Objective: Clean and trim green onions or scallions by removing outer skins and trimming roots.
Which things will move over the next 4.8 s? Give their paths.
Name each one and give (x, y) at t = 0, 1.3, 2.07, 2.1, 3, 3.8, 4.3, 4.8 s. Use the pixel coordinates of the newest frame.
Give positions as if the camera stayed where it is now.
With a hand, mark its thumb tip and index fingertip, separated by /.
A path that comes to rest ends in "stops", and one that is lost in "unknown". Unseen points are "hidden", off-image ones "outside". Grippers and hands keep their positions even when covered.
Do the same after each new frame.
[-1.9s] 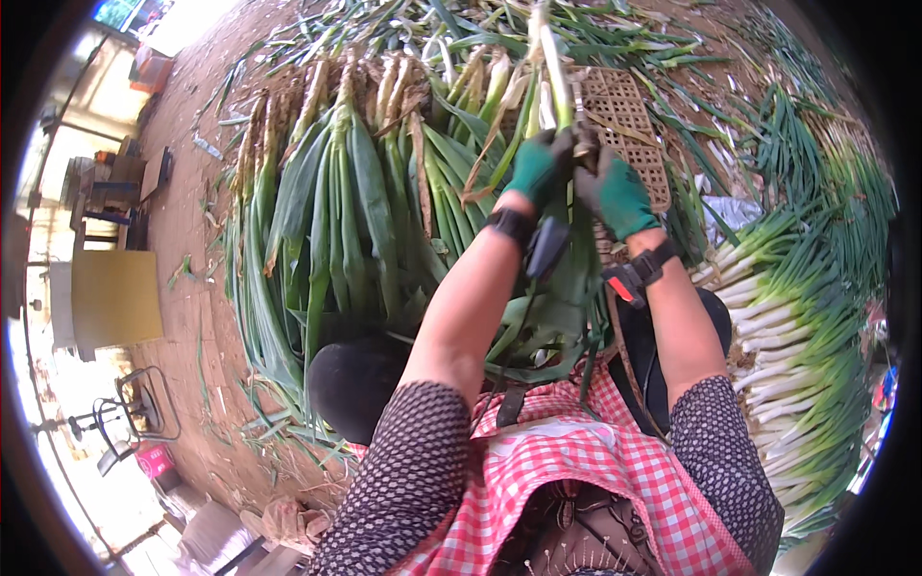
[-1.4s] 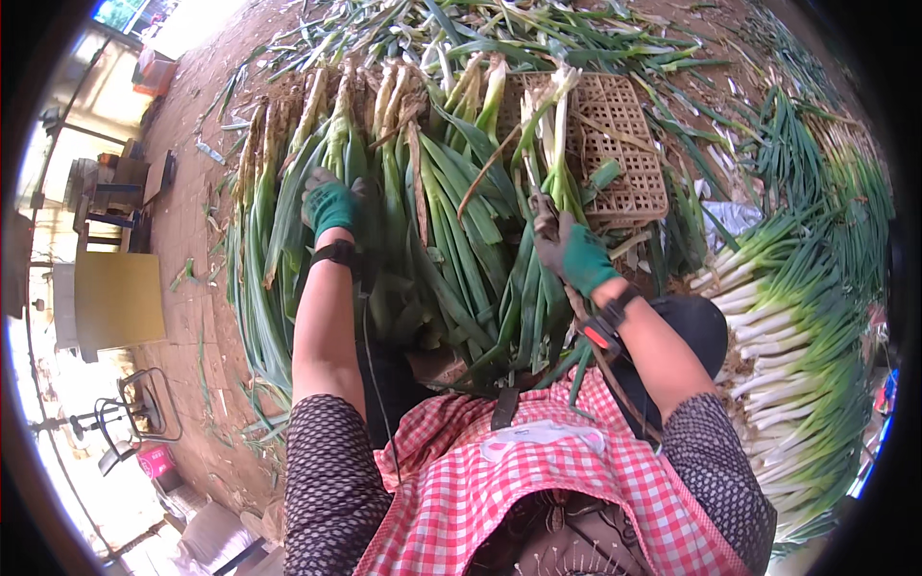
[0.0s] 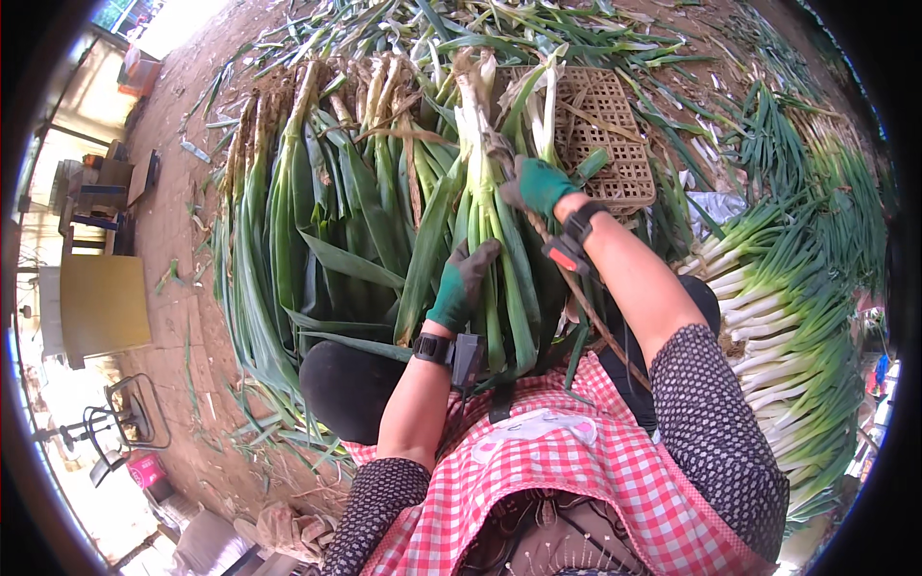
metal air nozzle with hose: (500, 153) (513, 196) (621, 174) (619, 179) (524, 219) (500, 252) (479, 180) (495, 220)
green onion: (481, 194) (470, 199) (580, 157) stops
green onion: (291, 138) (291, 138) (291, 138) (291, 138) (445, 185) (459, 206) (464, 207) (456, 212)
left hand: (495, 245)/(495, 237) (457, 237)/(489, 232) (476, 156)/(441, 133) (437, 142)/(396, 122) (455, 228)/(444, 229) (447, 223)/(466, 231) (452, 229)/(465, 234) (445, 226)/(469, 235)
right hand: (508, 186)/(518, 175) (526, 233)/(535, 224) (614, 213)/(622, 195) (613, 218)/(620, 200) (530, 264)/(541, 233) (518, 305)/(533, 277) (484, 211)/(501, 193) (507, 261)/(520, 239)

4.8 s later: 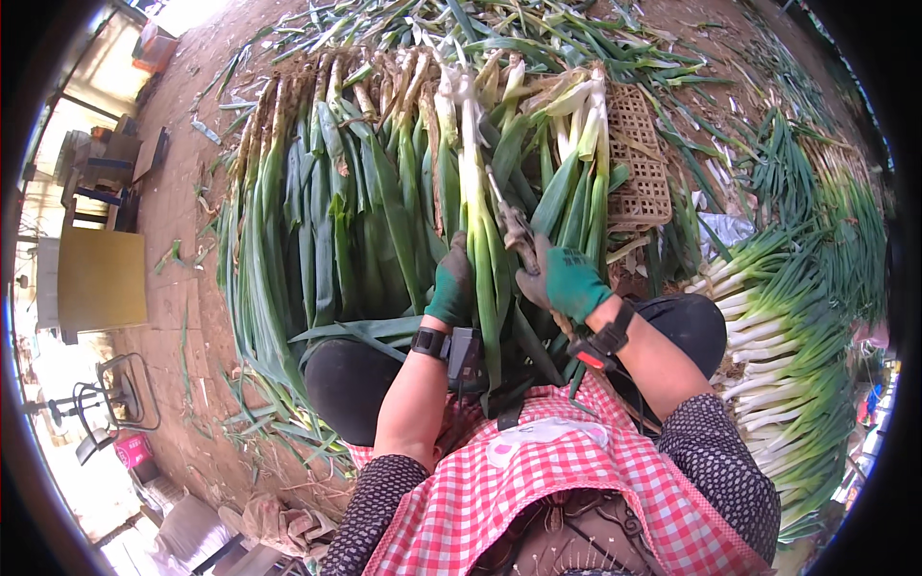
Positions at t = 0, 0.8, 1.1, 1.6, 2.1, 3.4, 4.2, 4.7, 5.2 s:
metal air nozzle with hose: (516, 228) (528, 195) (518, 158) (615, 176) (566, 211) (524, 263) (504, 281) (512, 291) (515, 248)
green onion: (477, 216) (503, 231) (507, 229) (564, 166) stops
green onion: hidden hidden hidden hidden (251, 206) (409, 185) (438, 211) (477, 203) (481, 218)
green onion: hidden hidden hidden hidden (265, 190) (406, 178) (408, 193) (406, 185) (406, 185)
left hand: (465, 229)/(488, 241) (495, 261)/(517, 263) (503, 268)/(524, 271) (507, 159)/(492, 142) (270, 228)/(256, 227) (394, 242)/(362, 233) (438, 252)/(408, 235) (472, 229)/(457, 235) (465, 235)/(467, 233)
right hand: (525, 270)/(539, 249) (537, 234)/(548, 212) (526, 193)/(538, 179) (611, 206)/(625, 189) (574, 255)/(581, 225) (526, 300)/(536, 280) (516, 330)/(520, 297) (521, 339)/(535, 315) (519, 286)/(534, 271)

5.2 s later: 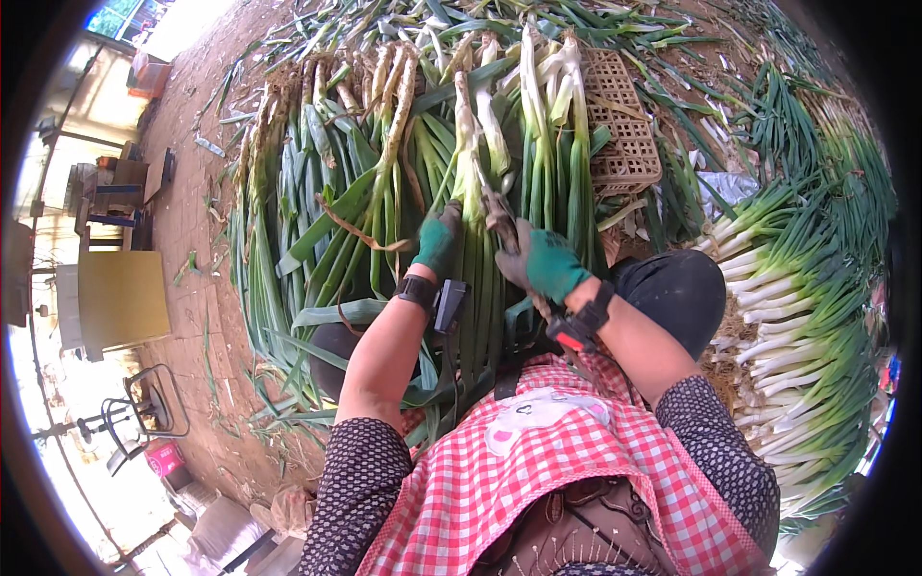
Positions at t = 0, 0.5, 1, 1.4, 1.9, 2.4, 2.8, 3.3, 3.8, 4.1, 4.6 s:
metal air nozzle with hose: (498, 217) (485, 136) (529, 273) (596, 199) (570, 218) (492, 224) (483, 246) (461, 182) (466, 204) (496, 250) (499, 256)
green onion: (470, 194) (479, 193) (472, 206) (559, 142) (574, 128) stops
green onion: (386, 168) (386, 168) (386, 168) (386, 168) (391, 191) (420, 163) (442, 195) (445, 187) (438, 188) stops
left hand: (455, 212)/(458, 210) (464, 218)/(469, 216) (465, 210)/(470, 207) (545, 166)/(542, 146) (394, 209)/(371, 200) (427, 170)/(419, 180) (426, 192)/(428, 210) (432, 199)/(432, 215) (436, 222)/(444, 214) (438, 210)/(449, 213) (452, 212)/(455, 206)
right hand: (505, 253)/(521, 238) (487, 162)/(500, 157) (545, 316)/(554, 290) (594, 239)/(600, 215) (571, 263)/(580, 232) (502, 262)/(515, 237) (496, 288)/(504, 258) (469, 213)/(484, 190) (476, 233)/(488, 213) (513, 298)/(518, 264) (516, 299)/(524, 267)

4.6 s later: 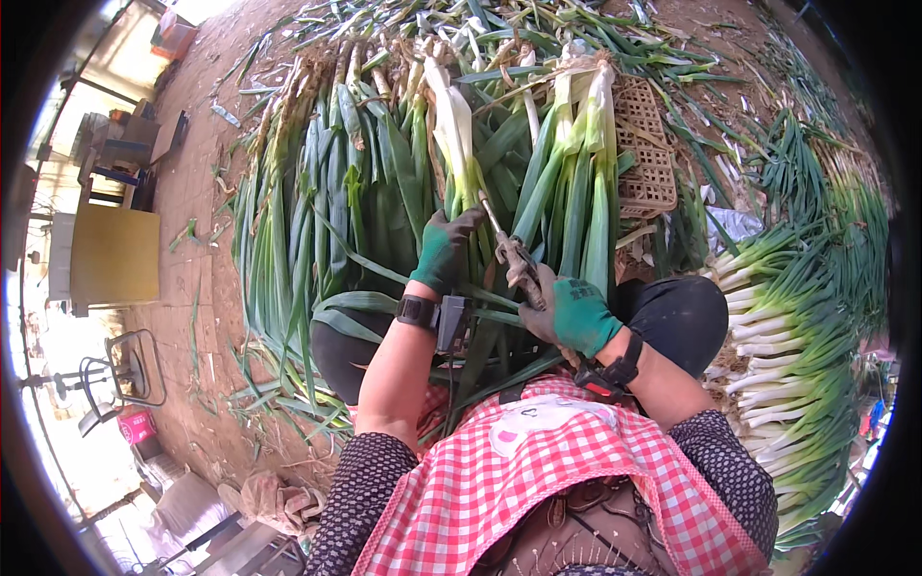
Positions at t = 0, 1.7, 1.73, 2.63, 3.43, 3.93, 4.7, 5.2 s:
metal air nozzle with hose: (514, 261) (551, 181) (539, 182) (568, 217) (497, 262) (496, 165) (474, 135) (506, 231)
green onion: (465, 190) (550, 142) stops
green onion: hidden (277, 202) (268, 204) (307, 191) (443, 171) (470, 179) (469, 190) (467, 192)
left hand: (473, 212)/(475, 207) (279, 228)/(273, 229) (276, 224)/(271, 226) (314, 223)/(298, 217) (430, 183)/(436, 200) (463, 192)/(465, 205) (423, 194)/(417, 193) (476, 226)/(461, 217)
right hand: (528, 305)/(538, 275) (552, 224)/(562, 197) (545, 226)/(556, 200) (567, 255)/(586, 235) (510, 310)/(517, 281) (498, 196)/(519, 182) (475, 160)/(491, 155) (518, 272)/(534, 251)

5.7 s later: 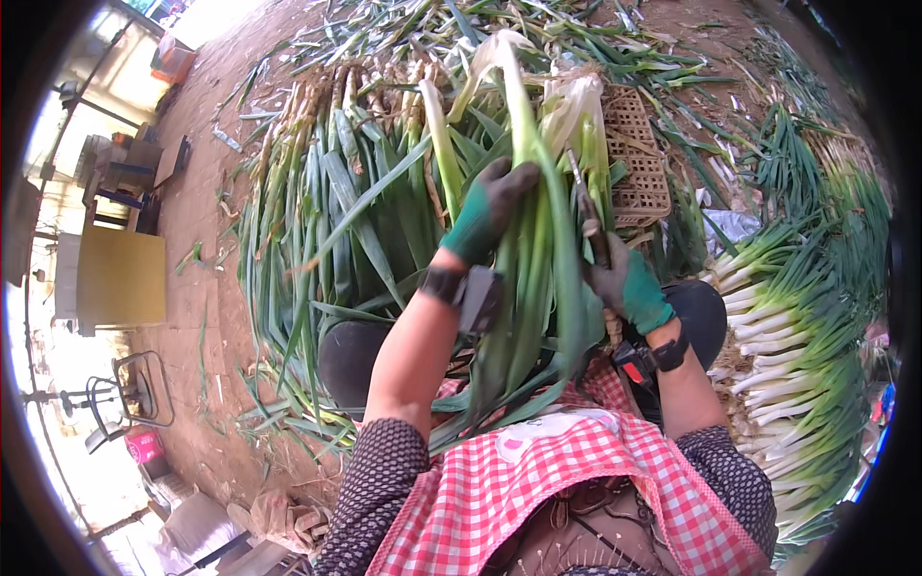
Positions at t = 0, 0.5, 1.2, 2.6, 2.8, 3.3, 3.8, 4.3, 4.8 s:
metal air nozzle with hose: (589, 220) (610, 231) (538, 228) (548, 250) (517, 264) (485, 205) (474, 176) (483, 158) (532, 185)
green onion: (527, 151) (541, 133) stops
green onion: hidden hidden (286, 207) (415, 161) (457, 164) (459, 182) (455, 188) (465, 186) (478, 155)
green onion: hidden hidden hidden (392, 172) (411, 163) stops
left hand: (524, 165)/(529, 174) (439, 251)/(430, 253) (320, 227)/(302, 226) (442, 202)/(422, 200) (450, 214)/(445, 223) (444, 206)/(450, 224) (443, 219)/(446, 230) (454, 230)/(455, 222) (489, 200)/(494, 198)
right hand: (582, 264)/(593, 245) (600, 257)/(610, 238) (540, 274)/(546, 241) (544, 288)/(550, 261) (519, 301)/(531, 278) (485, 233)/(503, 227) (474, 200)/(494, 201) (484, 182)/(500, 183) (529, 218)/(540, 217)

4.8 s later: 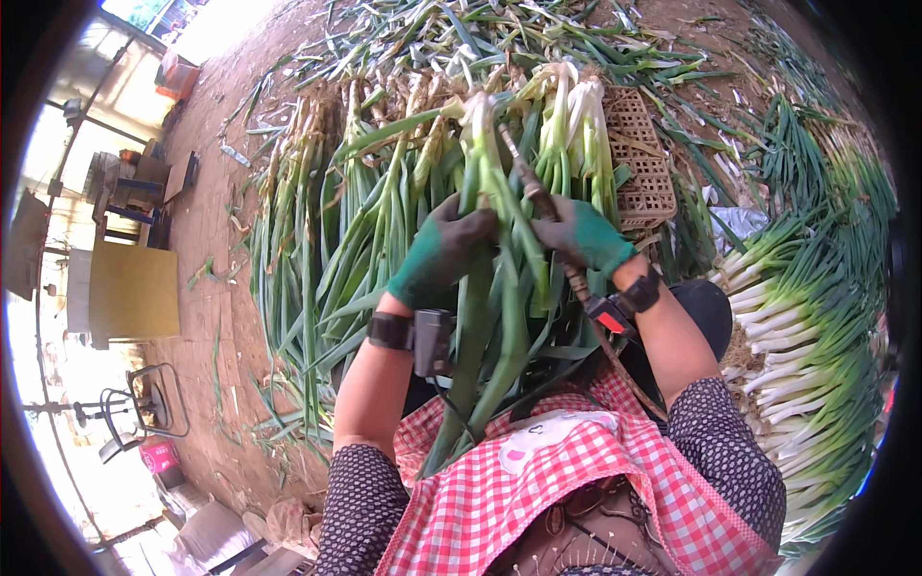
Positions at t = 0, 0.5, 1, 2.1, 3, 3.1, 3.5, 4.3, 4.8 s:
metal air nozzle with hose: (536, 193) (621, 198) (503, 251) (445, 215) (534, 220) (585, 252) (620, 277) (618, 228) (541, 233)
green onion: (481, 166) (571, 146) (571, 146) (571, 146) (571, 146) hidden hidden hidden hidden
green onion: (393, 173) (381, 193) (425, 196) (428, 205) (491, 199) (519, 189) (545, 182) (546, 148) (546, 148)
green onion: (422, 170) (422, 170) (422, 170) (422, 170) (422, 170) (422, 170) (422, 170) (465, 183) (442, 173)
left hand: (492, 211)/(498, 208) (398, 209)/(369, 209) (434, 217)/(419, 217) (422, 226)/(420, 219) (501, 244)/(502, 233) (543, 225)/(532, 221) (563, 244)/(551, 217) (463, 217)/(446, 210) (460, 210)/(450, 197)
right hand: (534, 227)/(545, 225) (610, 213)/(615, 219) (507, 286)/(526, 271) (456, 254)/(480, 238) (536, 247)/(539, 234) (578, 278)/(572, 265) (615, 317)/(619, 296) (609, 259)/(623, 238) (539, 271)/(557, 245)

